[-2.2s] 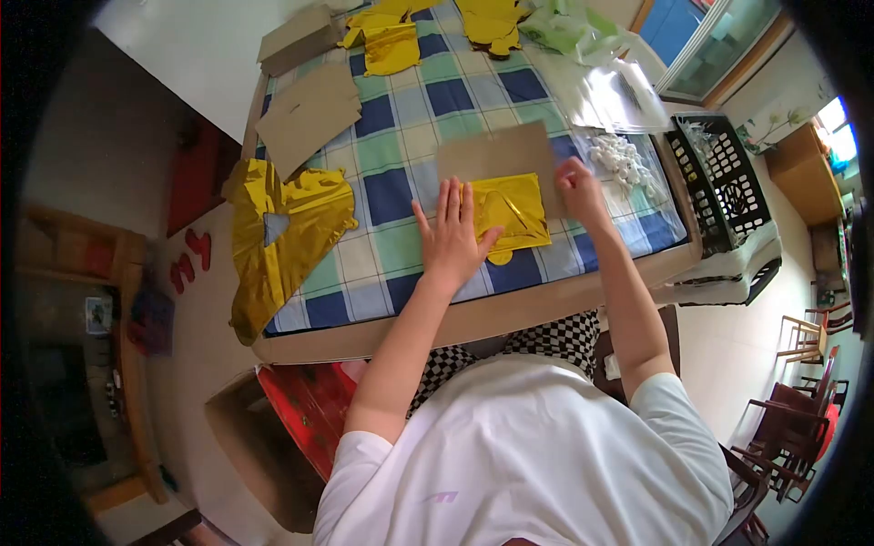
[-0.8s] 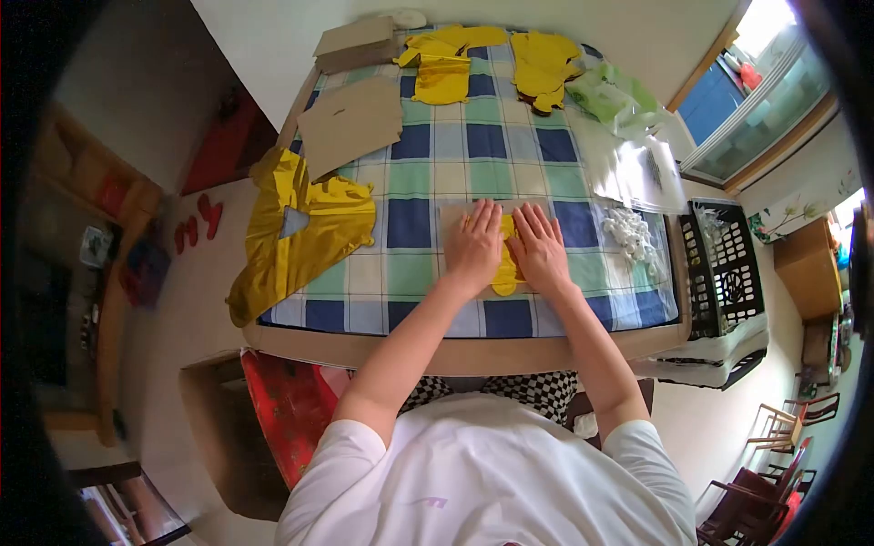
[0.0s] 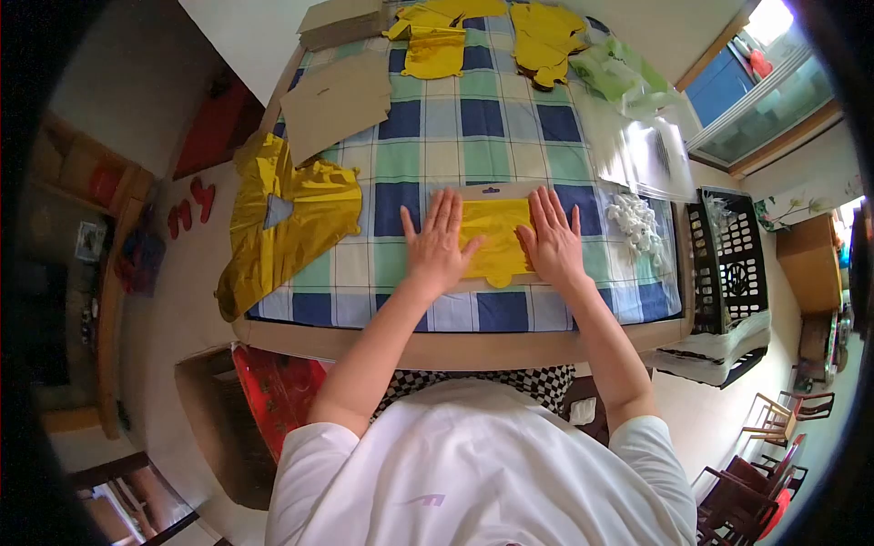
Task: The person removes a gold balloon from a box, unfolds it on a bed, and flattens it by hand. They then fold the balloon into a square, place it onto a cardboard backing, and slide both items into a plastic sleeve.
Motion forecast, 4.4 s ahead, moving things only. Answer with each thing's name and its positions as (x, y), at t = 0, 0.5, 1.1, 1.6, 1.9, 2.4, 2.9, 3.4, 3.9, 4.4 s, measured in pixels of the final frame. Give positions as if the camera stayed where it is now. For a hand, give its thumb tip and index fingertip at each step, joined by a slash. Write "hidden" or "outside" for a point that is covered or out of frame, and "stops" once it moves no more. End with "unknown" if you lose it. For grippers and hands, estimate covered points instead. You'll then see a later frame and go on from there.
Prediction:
folded gold foil balloon: (494, 239) (502, 235) (509, 238) (505, 229) (509, 221) (511, 220) (512, 219) (509, 226) (509, 217) (511, 216)
left hand: (479, 238)/(456, 194) (514, 280)/(509, 216) (508, 263)/(508, 215) (497, 232)/(502, 208) stops
right hand: (522, 227)/(537, 192) (524, 225)/(538, 192) (543, 271)/(536, 252) (538, 295)/(511, 278) (523, 272)/(511, 241) (498, 277)/(501, 244) (486, 271)/(495, 239) (630, 269)/(636, 253) (512, 257)/(511, 238) (492, 267)/(495, 237)

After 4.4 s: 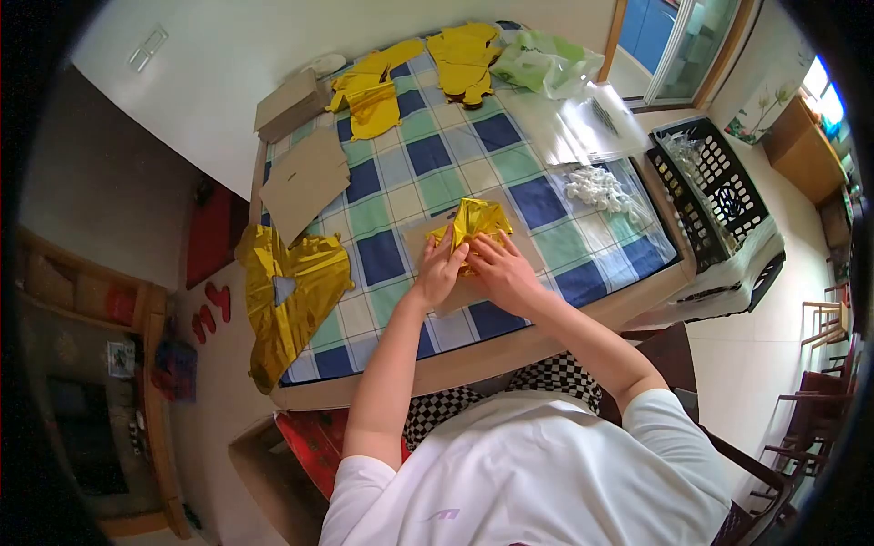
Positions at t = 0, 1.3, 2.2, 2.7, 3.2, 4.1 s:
folded gold foil balloon: (474, 229) (475, 230) (475, 237) (473, 234) (480, 243) (464, 257)
left hand: (465, 247)/(468, 227) (464, 247)/(467, 226) (465, 246)/(467, 227) (465, 247)/(470, 227) (477, 263)/(479, 232) (455, 301)/(441, 269)
right hand: (474, 279)/(467, 252) (477, 272)/(472, 248) (480, 298)/(479, 284) (470, 283)/(469, 250) (501, 289)/(494, 269) (479, 232)/(475, 208)

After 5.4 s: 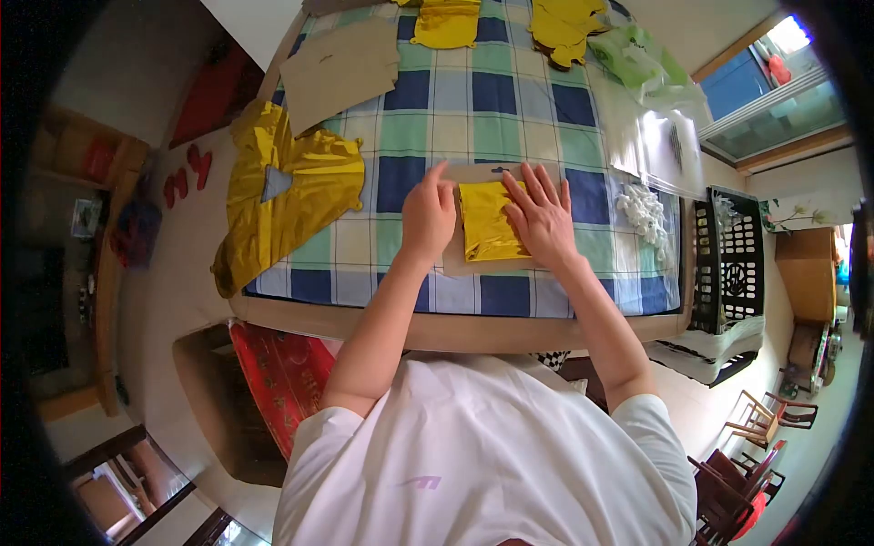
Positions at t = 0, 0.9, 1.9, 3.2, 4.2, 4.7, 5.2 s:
folded gold foil balloon: hidden (494, 227) (515, 219) (519, 219) (518, 219) (563, 236) (541, 262)
cardboard backing card: (497, 218) (494, 222) (505, 215) (505, 215) (506, 214) (560, 229) (538, 258)
clear plastic sleeve: hidden hidden hidden (687, 132) (435, 103) (453, 88) (473, 162)
left hand: (450, 191)/(449, 170) (456, 183)/(450, 178) (514, 231)/(490, 184) (512, 232)/(491, 184) (514, 230)/(491, 182) (457, 129)/(458, 120) (493, 196)/(490, 197)

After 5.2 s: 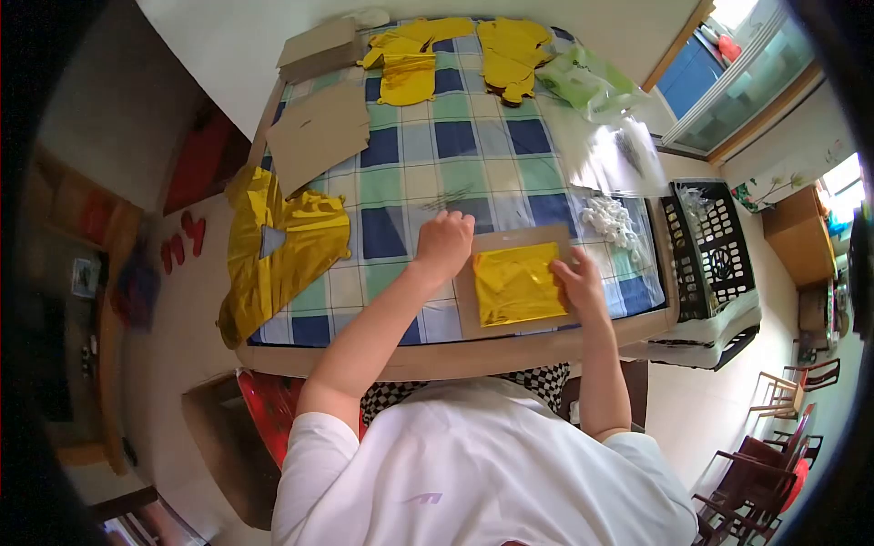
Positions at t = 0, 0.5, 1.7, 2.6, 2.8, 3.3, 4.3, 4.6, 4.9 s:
folded gold foil balloon: (519, 284) (493, 301) (477, 310) (476, 358) (473, 355) (469, 260) (461, 261) (462, 263) (469, 264)
cardboard backing card: (516, 281) (487, 294) (474, 301) (473, 349) (468, 344) (463, 252) (458, 255) (459, 257) (466, 259)
clear plastic sleeve: (440, 202) (464, 215) (466, 235) (472, 344) (467, 344) (466, 262) (457, 262) (457, 266) (462, 269)
left hand: (464, 230)/(462, 231) (482, 235)/(483, 232) (398, 270)/(399, 260) (418, 387)/(422, 390) (425, 393)/(424, 380) (439, 329)/(431, 308) (490, 350)/(487, 325) (491, 352)/(488, 329) (490, 353)/(488, 334)
right hand: (553, 264)/(558, 252) (522, 274)/(538, 249) (523, 261)/(524, 264) (531, 366)/(528, 372) (532, 373)/(526, 370) (526, 288)/(528, 267) (471, 300)/(457, 278) (473, 303)/(462, 281) (458, 303)/(448, 288)

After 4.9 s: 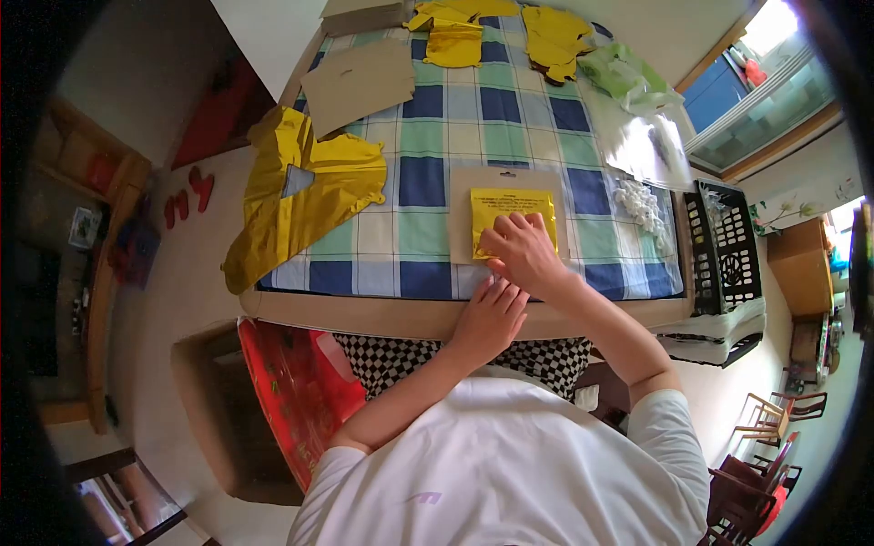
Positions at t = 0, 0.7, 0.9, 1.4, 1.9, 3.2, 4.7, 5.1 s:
left hand: (522, 317)/(523, 295) (544, 315)/(545, 283) (546, 316)/(547, 284) (524, 325)/(524, 295) (505, 322)/(502, 292) (522, 231)/(516, 189) unknown
right hand: (496, 260)/(489, 242) (550, 271)/(552, 256) (554, 267)/(556, 255) (523, 263)/(527, 249) (498, 259)/(496, 245) (671, 239)/(673, 239) (564, 275)/(565, 265) (565, 255)/(565, 242)

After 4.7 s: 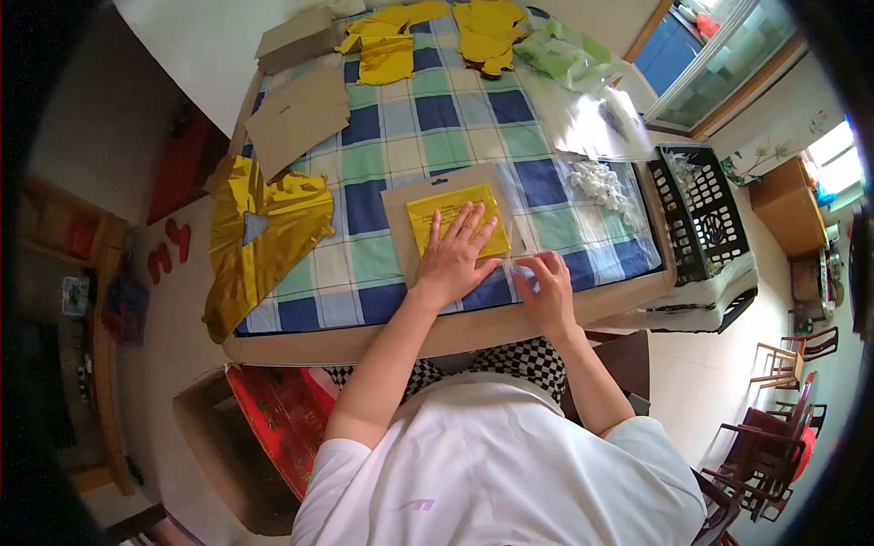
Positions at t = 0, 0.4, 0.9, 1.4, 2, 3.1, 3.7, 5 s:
right hand: (523, 275)/(522, 265) (521, 253)/(519, 241) (529, 251)/(533, 248) (524, 251)/(525, 255) (524, 249)/(526, 253) (533, 252)/(535, 249) (537, 275)/(527, 259) (533, 241)/(535, 227)

